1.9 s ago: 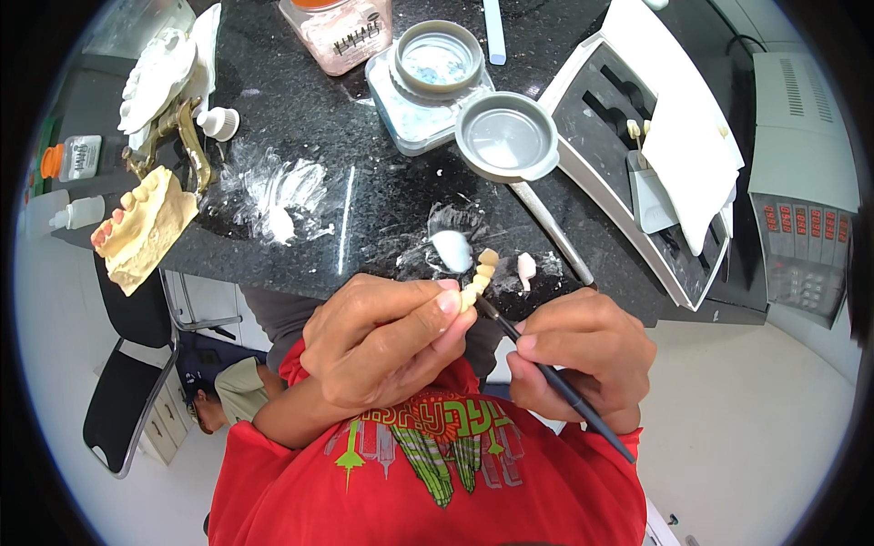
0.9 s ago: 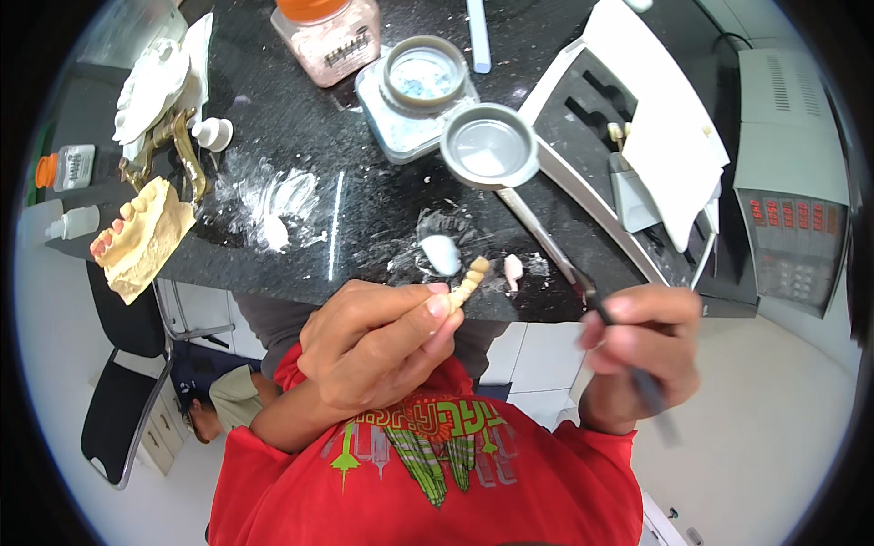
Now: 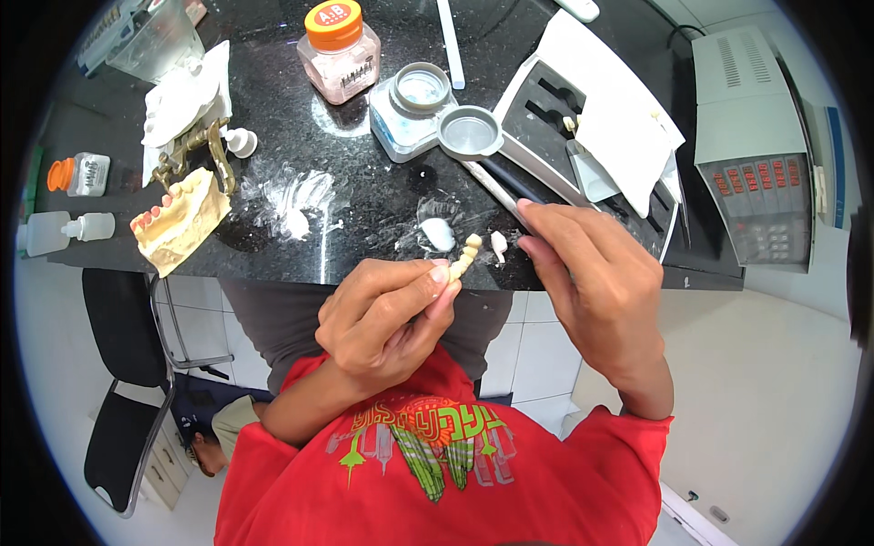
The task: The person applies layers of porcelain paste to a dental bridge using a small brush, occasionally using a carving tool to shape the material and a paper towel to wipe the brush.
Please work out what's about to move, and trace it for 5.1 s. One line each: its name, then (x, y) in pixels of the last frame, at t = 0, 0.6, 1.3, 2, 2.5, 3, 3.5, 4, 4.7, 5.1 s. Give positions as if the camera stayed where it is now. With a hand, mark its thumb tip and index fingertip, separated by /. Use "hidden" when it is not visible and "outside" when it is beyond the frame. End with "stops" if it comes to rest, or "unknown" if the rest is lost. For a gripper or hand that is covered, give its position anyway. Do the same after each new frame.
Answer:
dark-handled porcelain brush: (526, 195) (547, 206) stops
silver carving knife: (508, 201) (578, 320) (544, 322) (539, 325) (541, 325) (540, 324) (540, 325) (539, 323) (517, 329) (534, 325)
right hand: (542, 241)/(536, 206) (559, 325)/(583, 299) (501, 313)/(519, 295) (500, 316)/(515, 300) (502, 316)/(516, 298) (498, 317)/(512, 300) (500, 320)/(514, 303) (499, 321)/(514, 302) (488, 340)/(489, 309) (497, 324)/(505, 299)

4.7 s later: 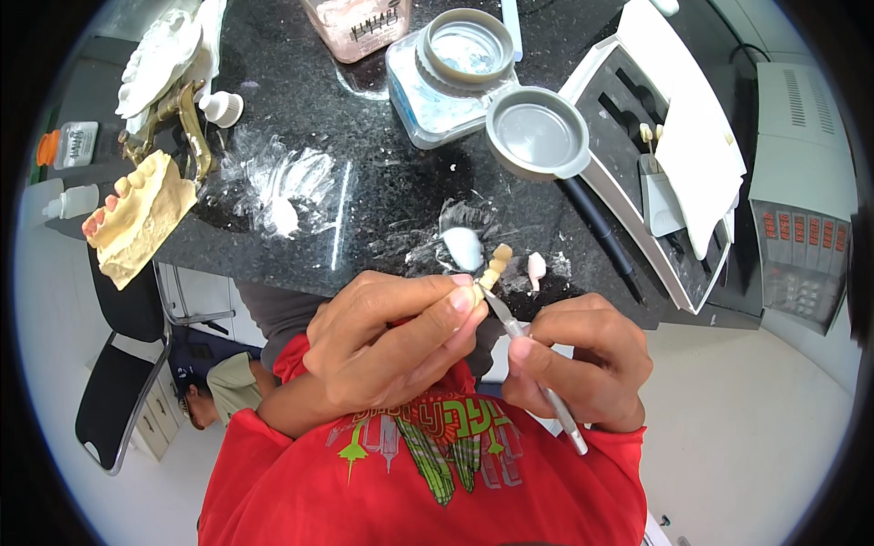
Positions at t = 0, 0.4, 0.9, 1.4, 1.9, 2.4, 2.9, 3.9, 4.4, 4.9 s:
cream porcelain dental bridge: (489, 277) (491, 278) (492, 277) (491, 276) (491, 277) (488, 278) (488, 278) (479, 288) (475, 289) (470, 286)
dark-handled porcelain brush: (601, 229) (601, 229) (601, 229) (601, 229) (601, 229) (601, 229) (601, 229) (599, 231) (689, 371) (629, 352)
silver carving knife: (537, 369) (556, 369) (546, 375) (545, 373) (550, 371) (549, 371) (553, 379) (677, 150) stops
left hand: (470, 308)/(472, 290) (474, 308)/(473, 292) (460, 305)/(467, 299) (459, 304)/(469, 297) (468, 309)/(472, 294) (471, 309)/(470, 295) (470, 307)/(468, 294) (449, 304)/(435, 291) (443, 307)/(428, 291) (445, 311)/(431, 298)
right hand: (500, 369)/(509, 343) (514, 352)/(530, 338) (508, 358)/(519, 349) (507, 361)/(515, 351) (509, 360)/(515, 346) (505, 355)/(519, 344) (514, 367)/(525, 361) (628, 268)/(634, 243) (671, 346)/(685, 322) (588, 324)/(610, 318)

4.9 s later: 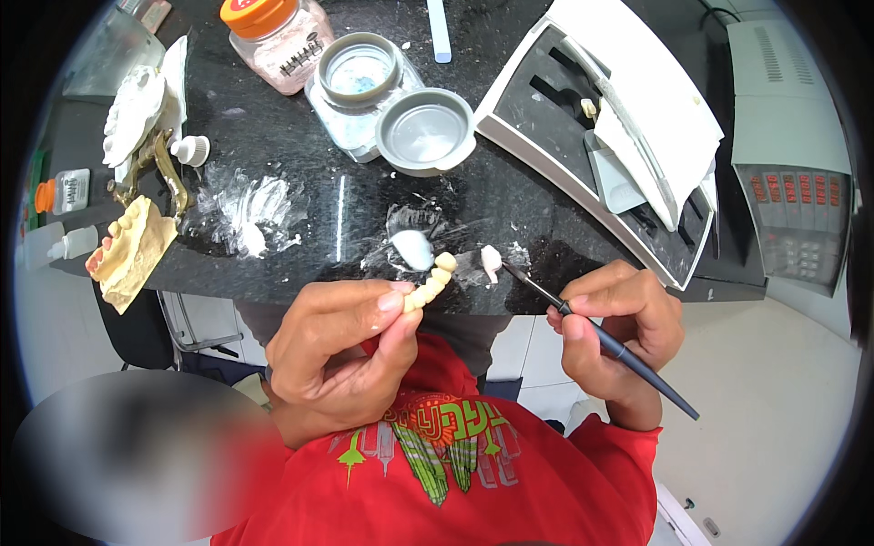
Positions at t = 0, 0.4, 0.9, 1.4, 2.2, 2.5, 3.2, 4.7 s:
dark-handled porcelain brush: (601, 337) (602, 337) (594, 342) (535, 369) (528, 367) (530, 366) (529, 368) (590, 336)
right hand: (560, 312)/(582, 304) (559, 309)/(579, 300) (553, 327)/(576, 310) (500, 369)/(528, 346) (492, 362)/(515, 343) (495, 364)/(516, 342) (491, 364)/(512, 342) (556, 310)/(574, 297)

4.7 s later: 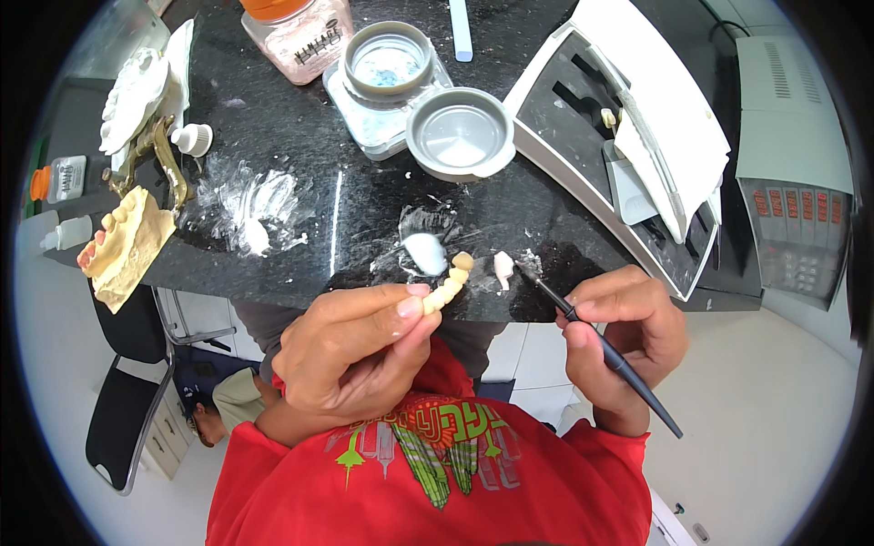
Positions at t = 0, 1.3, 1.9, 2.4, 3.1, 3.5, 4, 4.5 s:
cream porcelain dental bridge: (449, 287) (459, 286) (462, 284) (463, 283) (461, 284) (461, 285) (457, 285) (369, 328)
dark-handled porcelain brush: (601, 347) (570, 363) (566, 363) (555, 363) (558, 361) (557, 362) (592, 349) hidden
left hand: (435, 312)/(413, 302) (446, 309)/(423, 300) (446, 312)/(426, 299) (445, 312)/(433, 296) (445, 312)/(432, 298) (444, 311)/(432, 295) (442, 314)/(430, 306) (357, 333)/(320, 345)
right hand: (565, 319)/(584, 306) (526, 361)/(563, 343) (522, 357)/(554, 344) (522, 355)/(546, 343) (533, 352)/(550, 344) (520, 346)/(544, 339) (553, 369)/(598, 352) unknown

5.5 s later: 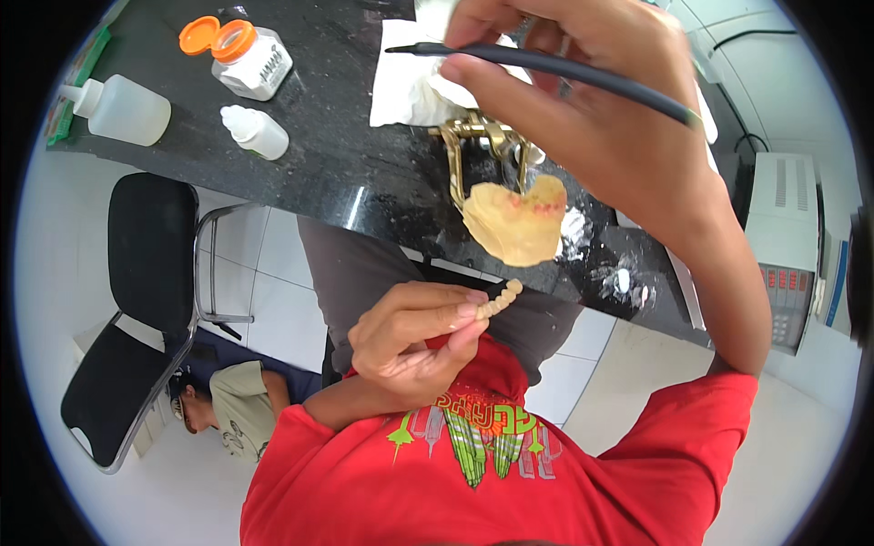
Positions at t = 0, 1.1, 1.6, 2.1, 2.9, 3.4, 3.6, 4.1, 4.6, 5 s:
cream porcelain dental bridge: (500, 300) (596, 304) (594, 298) (593, 301) (598, 302) stops
dark-handled porcelain brush: (553, 66) (719, 340) (688, 350) (673, 344) (666, 352) (679, 344) (675, 343) (668, 353) (649, 348) (648, 348)
left hand: (482, 315)/(468, 308) (580, 314)/(587, 309) (576, 306)/(589, 300) (575, 314)/(592, 304) (579, 318)/(600, 306) (578, 317)/(601, 304) (578, 317)/(601, 303) (584, 318)/(597, 304) stops
right hand: (481, 56)/(496, 33) (714, 317)/(720, 311) (676, 337)/(681, 327) (653, 326)/(664, 323) (642, 351)/(663, 335) (662, 331)/(675, 331) (657, 330)/(670, 328) (640, 353)/(664, 335) (623, 352)/(648, 337) unknown

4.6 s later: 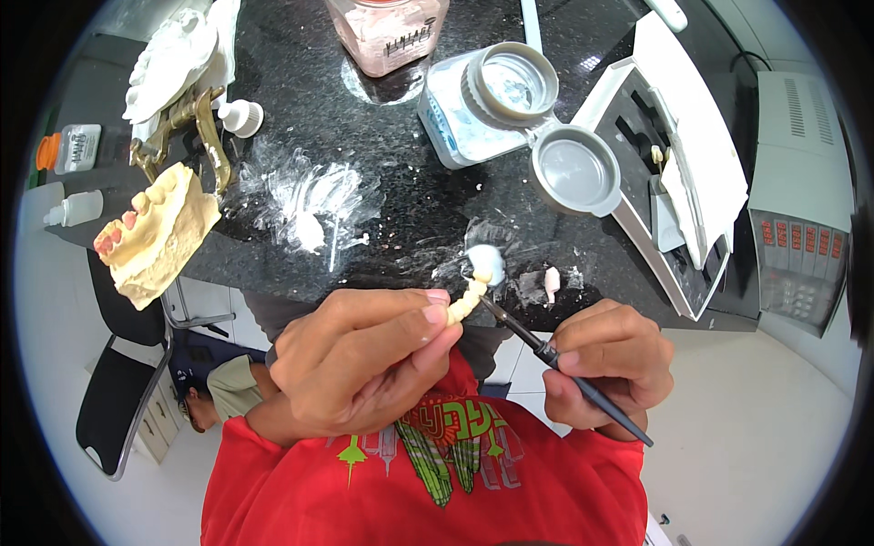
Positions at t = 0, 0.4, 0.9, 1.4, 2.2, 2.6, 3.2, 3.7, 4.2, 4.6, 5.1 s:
cream porcelain dental bridge: (467, 300) (468, 300) (472, 299) (476, 301) (533, 296) (480, 287) (526, 298) (568, 304) (563, 302) (573, 296) (517, 303)
dark-handled porcelain brush: (568, 371) (568, 371) (567, 371) (573, 374) (719, 232) (660, 310) (700, 248) (674, 339) (652, 338) (722, 347) (775, 339)
silver carving knife: (684, 167) (684, 167) (684, 167) (684, 167) (682, 168) (615, 253) (616, 270) stops
folded white paper towel: (701, 184) (701, 184) (701, 184) (701, 184) (701, 184) (701, 184) (697, 171) (627, 222) (622, 224) (650, 233) (750, 188)
left hand: (453, 323)/(434, 309) (454, 323)/(437, 313) (443, 324)/(452, 311) (446, 327)/(452, 313) (500, 314)/(501, 310) (449, 305)/(443, 303) (486, 312)/(486, 309) (532, 311)/(539, 309) (546, 315)/(546, 302) (535, 314)/(535, 303) (476, 320)/(474, 313)

